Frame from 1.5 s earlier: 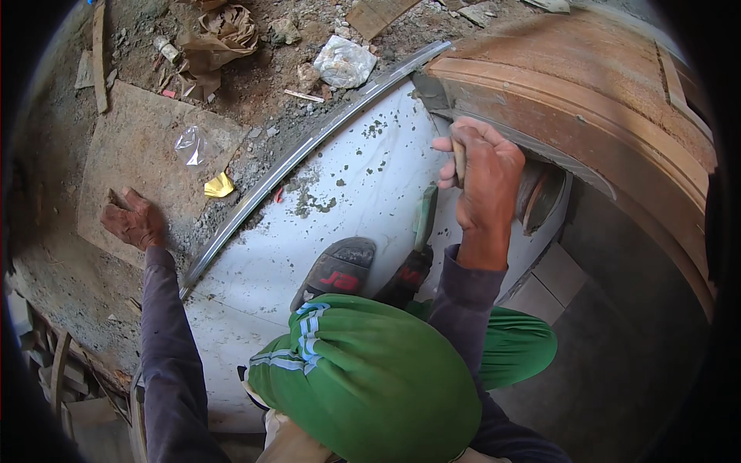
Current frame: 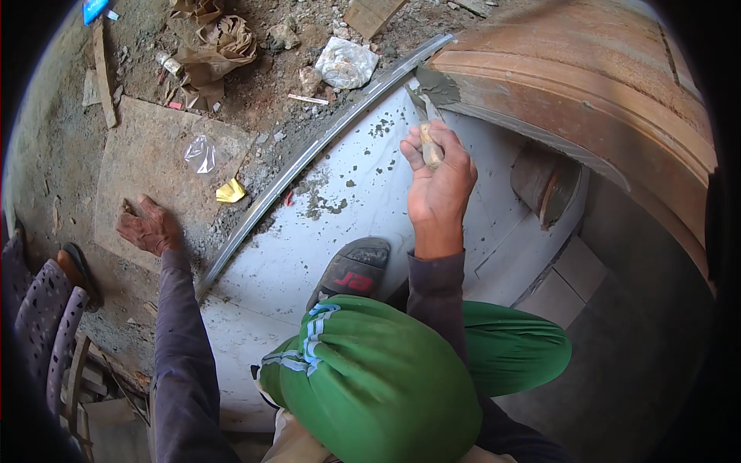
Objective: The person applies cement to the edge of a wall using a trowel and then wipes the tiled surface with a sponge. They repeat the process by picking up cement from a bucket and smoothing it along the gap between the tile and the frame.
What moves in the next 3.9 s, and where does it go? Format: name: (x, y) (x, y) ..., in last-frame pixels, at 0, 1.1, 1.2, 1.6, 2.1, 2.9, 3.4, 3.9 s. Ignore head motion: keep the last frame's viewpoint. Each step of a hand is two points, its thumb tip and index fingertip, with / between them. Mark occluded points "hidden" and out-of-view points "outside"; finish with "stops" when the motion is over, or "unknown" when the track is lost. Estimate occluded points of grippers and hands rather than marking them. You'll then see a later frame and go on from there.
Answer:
wooden-handled putty knife: (426, 122) (425, 127) (425, 123) (438, 116) (443, 138) (479, 110) (472, 215) (540, 225)
left hand: (143, 196)/(125, 204) (139, 194)/(124, 205) (139, 194)/(124, 206) (140, 193)/(125, 203) (140, 194)/(125, 203) (141, 194)/(125, 204) (137, 191)/(122, 200) (136, 222)/(140, 226)
right hand: (441, 130)/(435, 121) (435, 134)/(429, 131) (433, 129)/(428, 128) (452, 119)/(447, 119) (462, 140)/(453, 135) (521, 113)/(505, 99) (500, 248)/(487, 217) (526, 245)/(536, 233)

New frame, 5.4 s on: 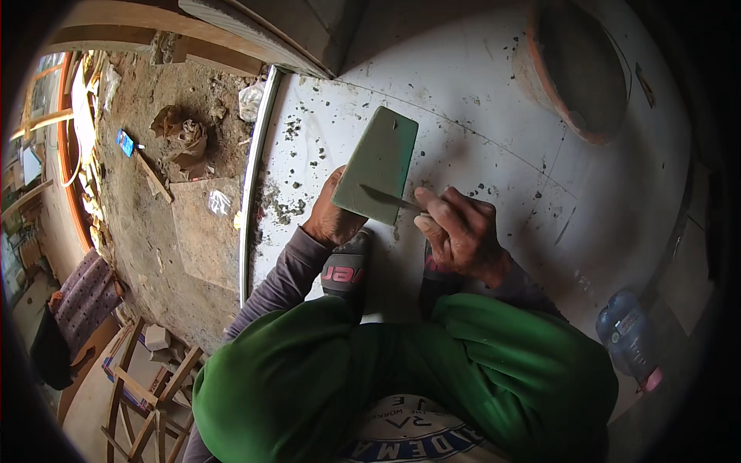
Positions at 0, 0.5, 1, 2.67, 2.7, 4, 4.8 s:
wooden-handled putty knife: (402, 204) (407, 183) (404, 184) (413, 175) (407, 190) (588, 124) (514, 182)
green rubber grout float: (377, 164) (375, 178) (381, 179) (375, 170) (374, 169) (405, 191) (369, 188)
left hand: (362, 177)/(374, 170) (358, 179)/(368, 176) (366, 183)/(380, 181) (364, 164)/(376, 154) (363, 161)/(372, 152) (396, 188)/(400, 167) (348, 190)/(364, 178)
right hand: (433, 211)/(434, 202) (428, 194)/(432, 190) (419, 202)/(425, 197) (432, 188)/(436, 187) (431, 199)/(434, 197) (594, 154)/(571, 157) (514, 192)/(525, 189)

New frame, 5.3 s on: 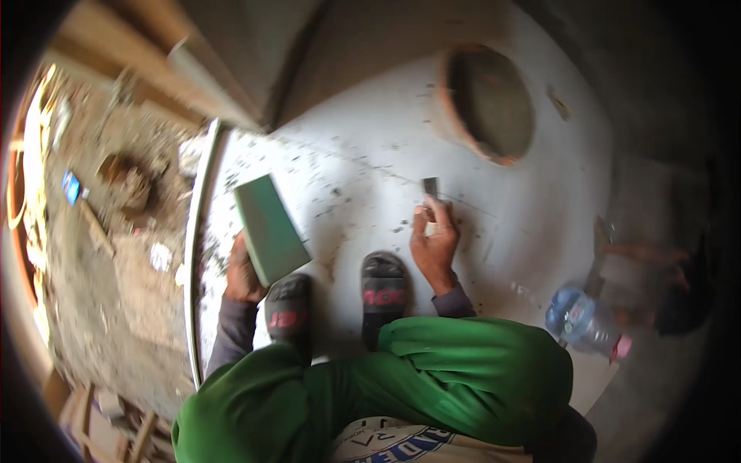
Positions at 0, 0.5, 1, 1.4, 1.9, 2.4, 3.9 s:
green rubber grout float: (271, 229) (257, 182) (246, 155) (247, 147) (242, 144) (247, 155) (245, 149)
left hand: (245, 228)/(269, 218) (243, 186)/(252, 179) (235, 160)/(242, 154) (236, 151)/(245, 149) (233, 151)/(237, 142) (234, 161)/(240, 152) (236, 150)/(242, 151)
right hand: (418, 214)/(424, 201) (384, 236)/(382, 225) (390, 232)/(387, 223) stops

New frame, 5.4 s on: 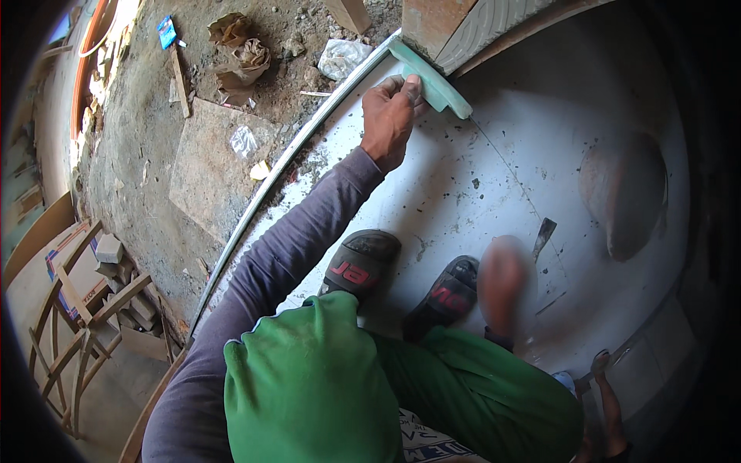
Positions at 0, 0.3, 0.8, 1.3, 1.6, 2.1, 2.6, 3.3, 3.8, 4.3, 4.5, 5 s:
wooden-handled putty knife: (541, 242) (541, 242) (541, 242) (541, 242) (541, 242) (533, 244) (493, 245) (501, 227) (501, 230) (520, 215) (563, 233) (567, 249)
green rubber grout float: (430, 79) (416, 86) (414, 72) (376, 152) (418, 186) (455, 220) (440, 185) (465, 226) (472, 239) (476, 255) (459, 220) (458, 223)
left hand: (415, 75)/(424, 80) (399, 84)/(412, 81) (399, 68)/(408, 71) (338, 153)/(366, 139) (395, 182)/(410, 177) (438, 211)/(453, 209) (428, 190)/(444, 173) (454, 223)/(473, 208) (466, 230)/(484, 223) (466, 241)/(483, 235) (450, 219)/(470, 204) (447, 217)/(463, 208)
right hand: (494, 249)/(494, 242) (495, 248)/(495, 240) (495, 250)/(495, 243) (490, 246)/(490, 239) (503, 247)/(507, 241) (522, 259)/(532, 252) (505, 273)/(504, 252) (509, 257)/(511, 240) (507, 259)/(509, 242) (520, 255)/(526, 239) (558, 263)/(558, 255) (569, 271)/(558, 258)

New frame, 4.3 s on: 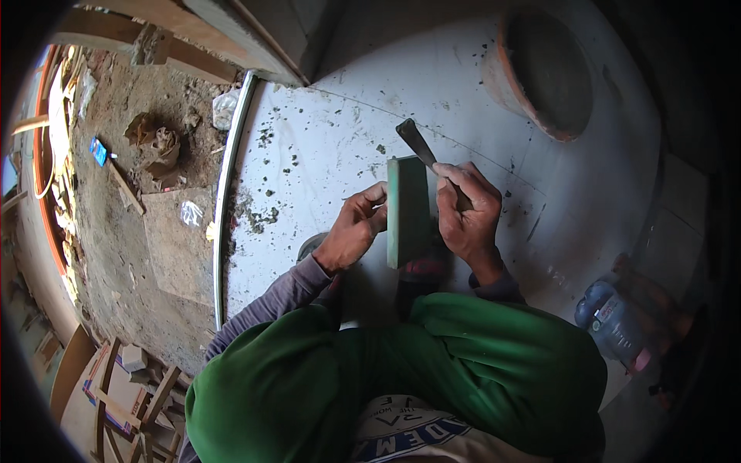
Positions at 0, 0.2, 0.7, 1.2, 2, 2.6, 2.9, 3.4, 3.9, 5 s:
wooden-handled putty knife: (425, 153) (481, 145) (502, 160) (408, 210) (404, 135) (465, 179) (504, 164) stops
green rubber grout float: (408, 212) (376, 189) (376, 192) (355, 181) (376, 227) (373, 208) (356, 186) (363, 153) (445, 56) (571, 193)
left hand: (389, 204)/(405, 190) (366, 192)/(380, 170) (360, 192)/(376, 177) (339, 184)/(360, 180) (363, 231)/(379, 210) (358, 209)/(373, 208) (336, 196)/(350, 181) (343, 190)/(353, 182) (304, 306)/(312, 326) (517, 196)/(505, 215)
right hand: (448, 189)/(441, 170) (492, 176)/(489, 167) (518, 179)/(500, 173) (441, 217)/(439, 205) (422, 160)/(415, 153) (470, 190)/(465, 188) (473, 185)/(479, 175) (377, 165)/(377, 155) (457, 63)/(458, 57) (577, 205)/(572, 198)

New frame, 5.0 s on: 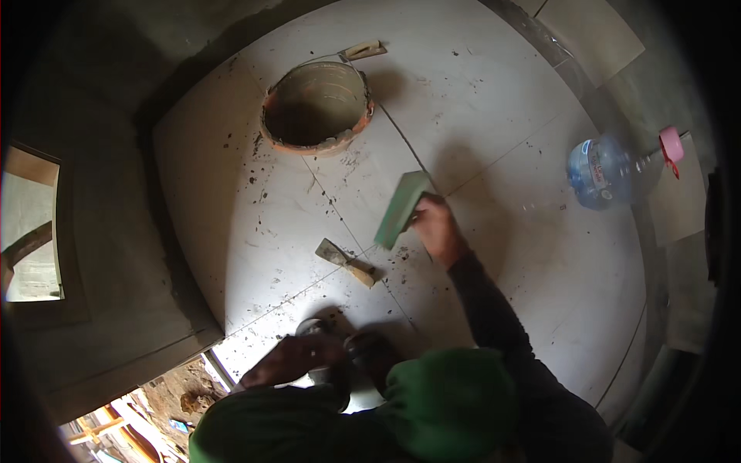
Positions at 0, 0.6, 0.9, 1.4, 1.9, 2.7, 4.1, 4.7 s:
wooden-handled putty knife: (346, 262) (343, 258) (344, 253) (434, 205) (467, 192) hidden hidden hidden
green rubber grout float: (401, 210) (358, 300) (353, 285) (436, 252) (434, 230) (390, 100) (276, 112) (224, 136)
orange cement bucket: (317, 108) (317, 108) (318, 112) (377, 106) (491, 115) stops
left hand: (296, 331)/(332, 327) (260, 119)/(275, 126) (276, 125)/(288, 123) (345, 118)/(349, 106) (411, 123)/(409, 115) (208, 141)/(193, 142) (226, 109)/(234, 111) (214, 145)/(226, 136)
right hand: (419, 206)/(407, 209) (361, 295)/(361, 284) (361, 293)/(369, 281) (449, 236)/(448, 223) (454, 221)/(451, 211) (406, 97)/(401, 90) (288, 97)/(281, 104) (271, 79)/(273, 73)

